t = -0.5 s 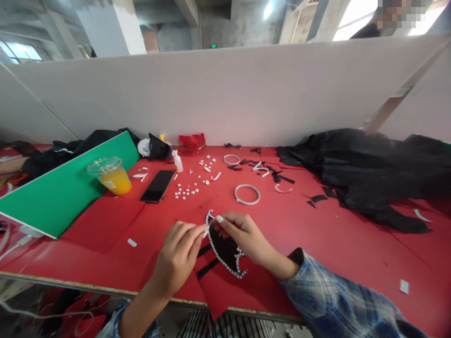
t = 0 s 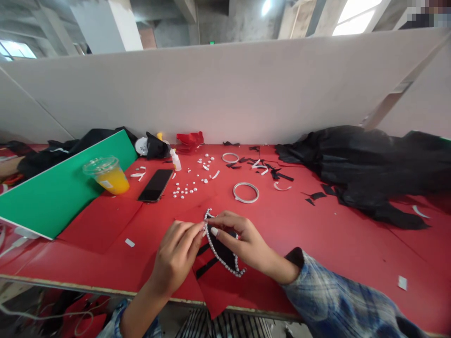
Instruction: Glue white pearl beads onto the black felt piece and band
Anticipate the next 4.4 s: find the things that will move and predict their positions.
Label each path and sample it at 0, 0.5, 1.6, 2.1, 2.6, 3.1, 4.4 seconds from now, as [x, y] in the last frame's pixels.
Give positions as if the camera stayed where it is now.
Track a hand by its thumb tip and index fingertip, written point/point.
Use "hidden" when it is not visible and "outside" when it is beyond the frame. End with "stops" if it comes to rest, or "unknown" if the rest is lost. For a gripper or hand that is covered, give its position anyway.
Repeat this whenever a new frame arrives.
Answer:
right hand: [214, 230]/[204, 225] [215, 229]/[205, 225] [211, 225]/[213, 234] [216, 236]/[206, 219] [214, 240]/[206, 221] [214, 241]/[205, 220] [219, 237]/[203, 226]

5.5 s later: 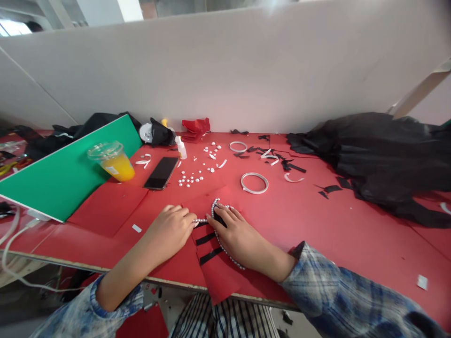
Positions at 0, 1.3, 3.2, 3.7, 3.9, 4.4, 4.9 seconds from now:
short strip of white pearls: [201, 221] [195, 220] [186, 220] [190, 221] [192, 222] [196, 223] [196, 223]
left hand: [194, 220]/[194, 224] [186, 226]/[194, 220] unknown
right hand: [220, 231]/[206, 217] [222, 231]/[199, 217] [185, 217]/[186, 214] unknown

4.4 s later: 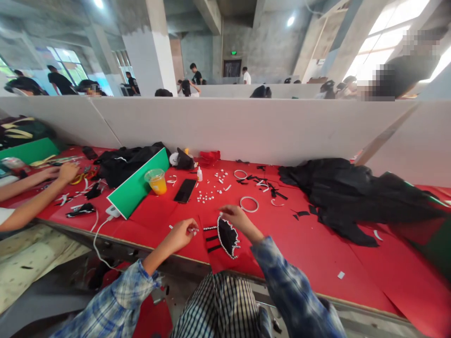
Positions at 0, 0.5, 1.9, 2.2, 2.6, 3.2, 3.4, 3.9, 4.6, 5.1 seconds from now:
red sheet with pearl-edged black felt piece: [221, 239] [221, 239] [221, 239] [221, 239] [221, 239] [221, 239] [221, 239] [221, 239] [223, 240] [230, 228]
left hand: [195, 234]/[198, 232] [216, 258]/[221, 251] [214, 241]/[217, 240] [209, 243]/[215, 240] [210, 237]/[213, 239] [222, 238]/[224, 234] [223, 233]/[227, 230] [229, 226]/[229, 227] [199, 226]/[207, 221] [205, 228]/[207, 222]
right hand: [217, 217]/[215, 215] [216, 252]/[219, 252] [219, 238]/[217, 239] [217, 239]/[216, 241] [222, 236]/[220, 237] [224, 232]/[224, 235] [227, 228]/[227, 232] [233, 221]/[231, 230] [273, 200]/[271, 202] [278, 201]/[276, 202]

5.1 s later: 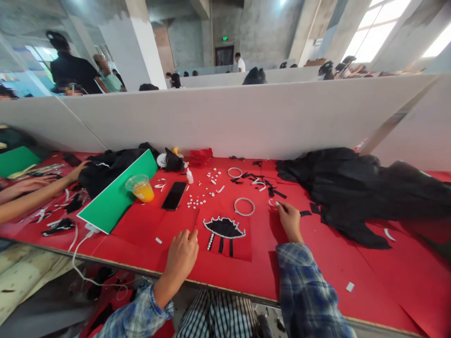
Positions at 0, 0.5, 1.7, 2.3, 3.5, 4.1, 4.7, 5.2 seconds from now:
red sheet with pearl-edged black felt piece: [223, 235] [221, 204] stops
short strip of white pearls: hidden [233, 198] [238, 168] [235, 169] [233, 168] [230, 172] [230, 170] [227, 176]
left hand: [194, 240]/[198, 231] [228, 202]/[230, 194] [236, 170]/[240, 167] [233, 174]/[234, 176] [234, 172]/[235, 176] [231, 174]/[232, 180] [230, 173]/[233, 180] [226, 178]/[223, 185]
right hand: [276, 201]/[273, 202] [236, 192]/[235, 190] [237, 167]/[239, 171] [236, 166]/[239, 174] [234, 165]/[233, 172] [231, 171]/[231, 177] [232, 168]/[231, 175] [231, 173]/[230, 182]

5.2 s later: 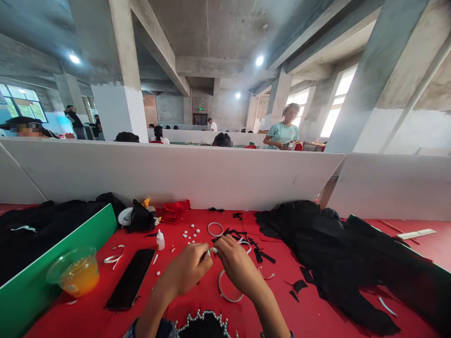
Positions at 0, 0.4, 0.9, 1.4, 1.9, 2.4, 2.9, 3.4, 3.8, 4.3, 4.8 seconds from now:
red sheet with pearl-edged black felt piece: [204, 328] [204, 328] [204, 328] [204, 328] outside outside stops
short strip of white pearls: [211, 251] [213, 260] [209, 250] [196, 313] outside outside outside outside outside outside outside
left hand: [210, 254]/[206, 266] [208, 263]/[215, 278] [207, 246]/[214, 255] [197, 310]/[199, 313] outside outside outside outside outside outside/[148, 317] [172, 255]/[176, 247]
right hand: [216, 247]/[215, 260] [219, 253]/[219, 273] [214, 248]/[219, 261] [239, 310]/[228, 294] outside outside outside outside outside outside outside

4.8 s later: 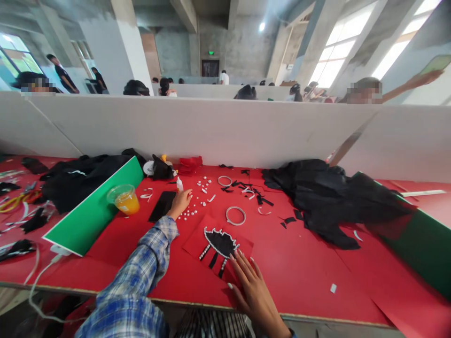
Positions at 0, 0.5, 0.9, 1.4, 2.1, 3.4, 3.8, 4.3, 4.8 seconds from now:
small white pearl piece: hidden [199, 186] [234, 185] [232, 179] [241, 181] [236, 176] [234, 179] [228, 184] [226, 186]
left hand: [190, 197]/[192, 192] [197, 192]/[198, 187] [231, 186]/[233, 177] [233, 180]/[234, 182] [232, 188]/[241, 181] [230, 183]/[238, 177] [230, 184]/[237, 179] [226, 186]/[231, 184] [224, 186]/[224, 189]
right hand: [233, 283]/[230, 258] [241, 252]/[236, 236] [235, 183]/[235, 192] [233, 175]/[234, 186] [244, 176]/[243, 187] [239, 180]/[236, 184] [238, 184]/[232, 186] [231, 188]/[226, 194] [228, 189]/[226, 191]

